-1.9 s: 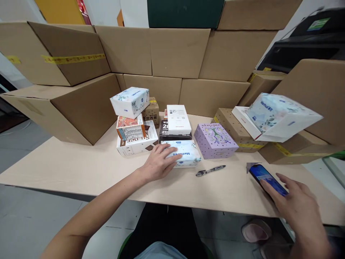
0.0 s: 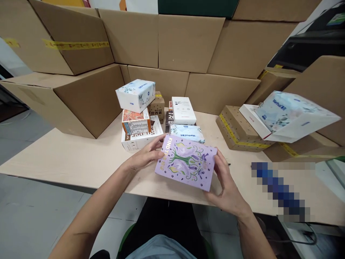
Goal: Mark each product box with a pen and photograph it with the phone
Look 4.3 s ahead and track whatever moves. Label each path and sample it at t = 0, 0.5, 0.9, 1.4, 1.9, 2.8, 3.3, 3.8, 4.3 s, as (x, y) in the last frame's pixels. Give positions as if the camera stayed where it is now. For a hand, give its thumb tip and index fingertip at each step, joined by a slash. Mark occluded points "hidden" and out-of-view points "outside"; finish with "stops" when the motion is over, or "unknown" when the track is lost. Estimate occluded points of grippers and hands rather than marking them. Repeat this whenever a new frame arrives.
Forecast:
purple patterned box: (187, 162) (188, 155) (190, 154) (192, 171) (183, 169) (186, 165) (179, 170) (181, 165) (184, 161)
black gel pen: (223, 169) (223, 169) (223, 169) (223, 169) (223, 169) (223, 169) (223, 169) (223, 169) (255, 162)
left hand: (165, 154)/(170, 135) (168, 169)/(170, 132) (166, 168)/(172, 135) (159, 170)/(170, 162) (159, 171)/(161, 159) (160, 175)/(162, 157) (168, 188)/(164, 159) (178, 176)/(173, 152) (188, 190)/(197, 186)
right hand: (203, 185)/(213, 154) (202, 171)/(203, 157) (207, 172)/(207, 156) (221, 186)/(213, 169) (209, 190)/(204, 172) (208, 184)/(207, 168) (211, 181)/(207, 166) (227, 171)/(222, 161) (232, 161)/(235, 162)

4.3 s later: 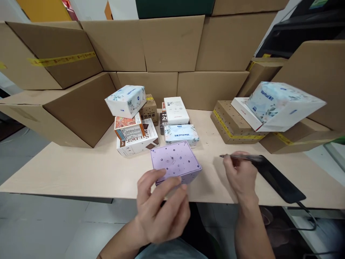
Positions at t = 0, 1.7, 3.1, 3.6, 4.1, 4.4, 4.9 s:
black smartphone: (278, 179) (278, 179) (265, 177) (223, 206) (208, 218) (208, 217) (206, 215)
black gel pen: (241, 157) (232, 156) (225, 186) stops
left hand: (181, 191)/(187, 187) (187, 179)/(193, 170) (195, 199)/(210, 199) (214, 217)/(232, 181) (184, 213)/(222, 192) (185, 209)/(220, 190) (185, 208)/(220, 191)
right hand: (226, 156)/(229, 157) (215, 147)/(212, 139) (261, 185)/(285, 170) (216, 215)/(248, 184) (195, 224)/(239, 212) (196, 223)/(242, 216) (194, 221)/(239, 214)

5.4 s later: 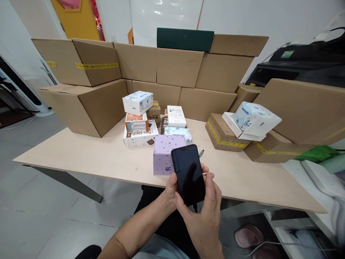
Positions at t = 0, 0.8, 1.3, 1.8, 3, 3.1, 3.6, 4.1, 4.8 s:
black smartphone: (188, 175) (186, 175) (186, 175) (186, 176) (209, 174) (226, 174) (247, 174) (250, 174) (250, 172)
purple patterned box: (167, 154) (167, 154) (167, 154) (167, 154) (167, 154) (167, 154) (167, 154) (169, 150) (157, 154)
left hand: (176, 174)/(201, 168) (171, 175)/(197, 167) (170, 176)/(198, 169) (172, 176)/(197, 168) (187, 172)/(210, 169) (194, 176)/(206, 170) (176, 170)/(182, 169) (171, 157)/(174, 147) (159, 166)/(154, 149)
right hand: (180, 188)/(211, 173) (180, 188)/(209, 173) (180, 188)/(210, 174) (180, 188)/(209, 174) (199, 186)/(236, 173) (212, 183)/(255, 173) (240, 181)/(266, 172) (244, 180)/(266, 171) (201, 171)/(198, 168)

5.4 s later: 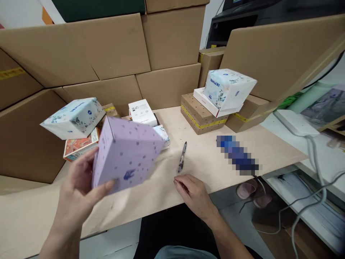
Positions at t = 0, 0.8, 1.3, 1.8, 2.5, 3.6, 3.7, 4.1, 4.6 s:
purple patterned box: (127, 153) (135, 105) stops
blue floral Manhua tissue pack: (229, 89) (229, 89) (222, 87) (153, 173) (145, 174) (150, 179) (150, 179) (150, 178) (150, 175)
left hand: (114, 177)/(95, 147) (148, 141)/(146, 126) (156, 181)/(165, 177) (116, 174)/(117, 163) (121, 183)/(128, 173) (122, 188)/(130, 190) (124, 189)/(131, 188) (131, 194)/(127, 197) (133, 195)/(128, 182)
right hand: (178, 182)/(173, 183) (256, 108)/(271, 94) (219, 96)/(235, 77) (178, 194)/(176, 169) (169, 187)/(166, 170) (172, 182)/(168, 173) (171, 183)/(167, 173) (173, 184)/(169, 177) (177, 181)/(171, 178)

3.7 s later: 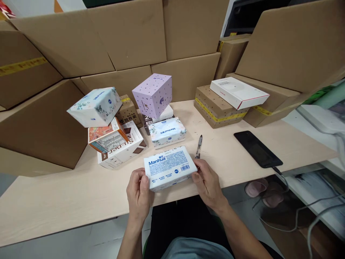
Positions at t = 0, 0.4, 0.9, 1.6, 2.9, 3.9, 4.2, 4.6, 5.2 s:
black gel pen: (199, 147) (199, 147) (199, 147) (199, 147) (207, 154) (199, 155) (199, 155) (215, 158) (202, 148)
blue floral Manhua tissue pack: (170, 168) (170, 166) (170, 164) (169, 170) (169, 168) (166, 167) (166, 167) (168, 167) (168, 152)
left hand: (146, 175)/(150, 176) (151, 181)/(148, 183) (153, 182)/(149, 169) (142, 197)/(151, 199) (182, 188)/(186, 179) (182, 184)/(184, 172) (183, 183)/(184, 173) (182, 185)/(184, 175) (167, 171)/(172, 161)
right hand: (193, 172)/(187, 163) (195, 174)/(190, 167) (198, 171)/(192, 168) (204, 169)/(194, 166) (190, 151)/(191, 149) (185, 152)/(182, 158) (185, 151)/(182, 157) (198, 150)/(194, 146) (207, 148)/(197, 140)

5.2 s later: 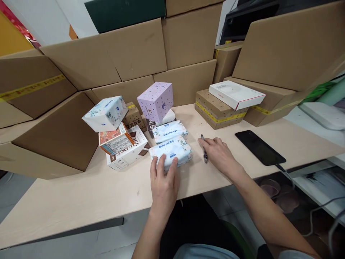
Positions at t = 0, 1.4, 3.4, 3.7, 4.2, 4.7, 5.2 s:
black smartphone: (260, 147) (198, 189) (236, 165) (262, 157) (255, 151) (255, 163) (255, 163)
blue floral Manhua tissue pack: (171, 152) (169, 158) (169, 158) (171, 157) (172, 155) (169, 138) (164, 126)
left hand: (171, 170)/(175, 160) (191, 198)/(197, 171) (209, 194)/(206, 173) (169, 171)/(160, 155) (168, 169)/(157, 153) (164, 161)/(154, 144) (162, 150)/(157, 135)

